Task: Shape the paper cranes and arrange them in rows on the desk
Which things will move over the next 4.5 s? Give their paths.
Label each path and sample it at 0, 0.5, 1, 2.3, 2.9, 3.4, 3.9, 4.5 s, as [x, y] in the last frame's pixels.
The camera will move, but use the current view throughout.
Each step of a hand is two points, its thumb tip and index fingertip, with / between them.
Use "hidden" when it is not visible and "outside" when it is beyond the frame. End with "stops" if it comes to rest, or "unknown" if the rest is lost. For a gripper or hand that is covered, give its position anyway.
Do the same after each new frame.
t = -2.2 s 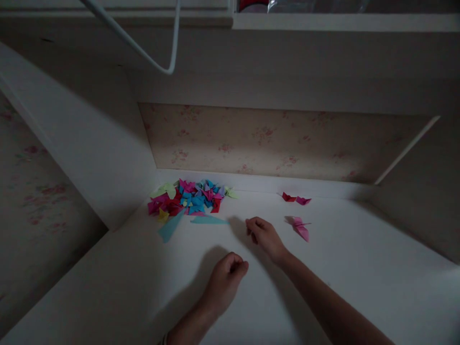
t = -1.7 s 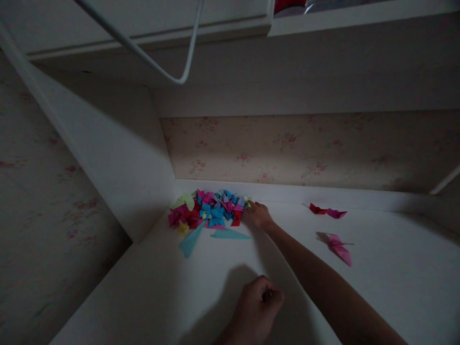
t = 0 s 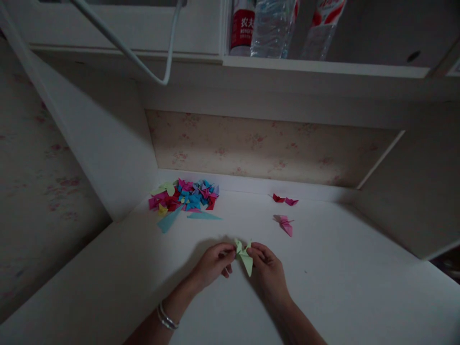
left hand: [237, 252]/[238, 253] [239, 259]/[238, 263] [235, 254]/[234, 260] [234, 255]/[237, 261] [231, 254]/[235, 258] [232, 254]/[236, 256] [235, 255]/[236, 263] [231, 256]/[235, 262]
right hand: [250, 249]/[251, 246] [250, 248]/[249, 246] [249, 249]/[250, 245] [242, 260]/[241, 246] [243, 253]/[239, 254] [240, 262]/[244, 251] [243, 257]/[249, 250] [242, 257]/[246, 254]

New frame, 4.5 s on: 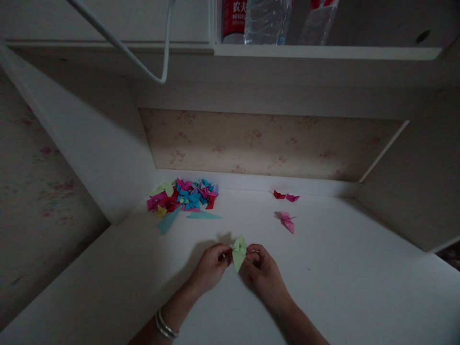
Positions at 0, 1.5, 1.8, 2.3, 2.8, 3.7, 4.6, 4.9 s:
light green paper crane: [239, 251] [241, 248] [240, 248] [243, 254] [313, 225] [296, 219] stops
right hand: [242, 258]/[247, 254] [243, 257]/[246, 253] [243, 260]/[246, 250] [249, 249]/[248, 254] [319, 227]/[315, 225] [303, 221]/[301, 220] [329, 219]/[327, 213] [270, 248]/[269, 246]

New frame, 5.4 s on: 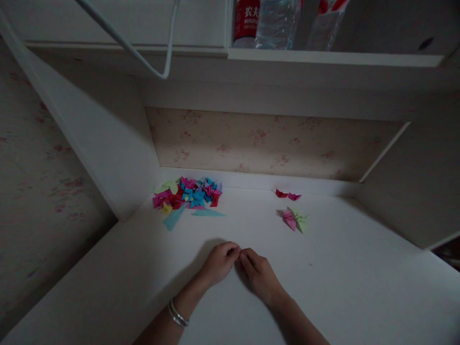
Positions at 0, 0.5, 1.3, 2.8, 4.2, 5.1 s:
light blue paper airplane: [173, 218] [173, 218] [173, 218] [173, 218] [177, 217] [246, 239]
left hand: [241, 249]/[241, 257] [240, 247]/[239, 258] [240, 247]/[240, 258] [241, 247]/[241, 260] [176, 222]/[172, 220] [243, 240]/[240, 246]
right hand: [242, 256]/[237, 262] [242, 258]/[235, 259] [241, 257]/[234, 259] [241, 256]/[235, 260] [241, 258]/[237, 262] [252, 240]/[250, 249]

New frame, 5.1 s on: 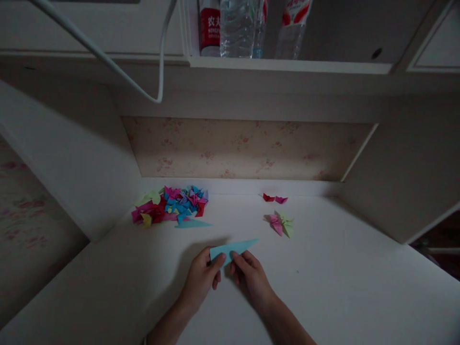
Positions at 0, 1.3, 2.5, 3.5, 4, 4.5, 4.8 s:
left hand: [225, 252]/[223, 259] [220, 253]/[219, 271] [223, 256]/[219, 270] [220, 252]/[221, 259] stops

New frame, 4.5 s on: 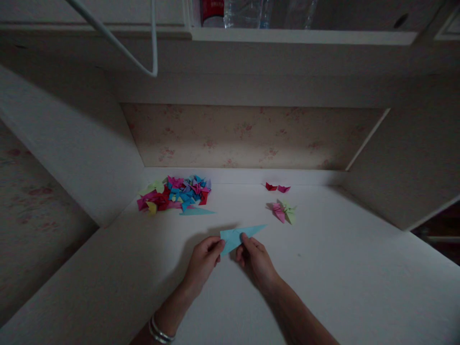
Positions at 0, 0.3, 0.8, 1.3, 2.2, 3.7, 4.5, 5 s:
light blue paper airplane: [236, 237] [236, 237] [236, 237] [237, 219] [295, 245] stops
left hand: [225, 240]/[226, 244] [225, 240]/[225, 243] [226, 241]/[226, 245] [229, 224]/[228, 229] [278, 243]/[279, 232] [226, 243]/[226, 252] [226, 246]/[225, 256] [226, 247]/[225, 257]
right hand: [244, 233]/[240, 251] [244, 234]/[239, 251] [244, 233]/[240, 250] [225, 256]/[226, 273] [227, 270]/[220, 271] [225, 253]/[220, 261] [224, 259]/[222, 271] [223, 260]/[221, 270]

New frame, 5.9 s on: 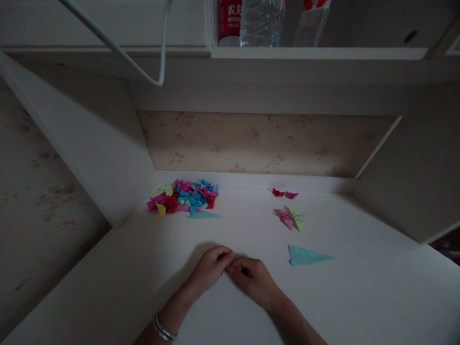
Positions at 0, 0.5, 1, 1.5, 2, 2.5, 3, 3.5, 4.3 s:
red folded paper boat: [211, 202] [211, 202] [211, 202] [211, 202] [211, 202] [211, 202] [210, 198] [212, 205] [233, 242]
left hand: [235, 253]/[234, 263] [235, 253]/[235, 264] [234, 254]/[235, 264] [234, 255]/[235, 263] [235, 254]/[235, 263] [230, 248]/[230, 255] [229, 249]/[230, 258] [227, 245]/[228, 252] [225, 240]/[227, 247]
right hand: [233, 269]/[230, 276] [232, 269]/[228, 276] [232, 269]/[230, 276] [232, 269]/[230, 277] [232, 269]/[230, 277] [231, 217]/[229, 222] [208, 199]/[211, 196] [213, 199]/[216, 197] [240, 243]/[236, 243]

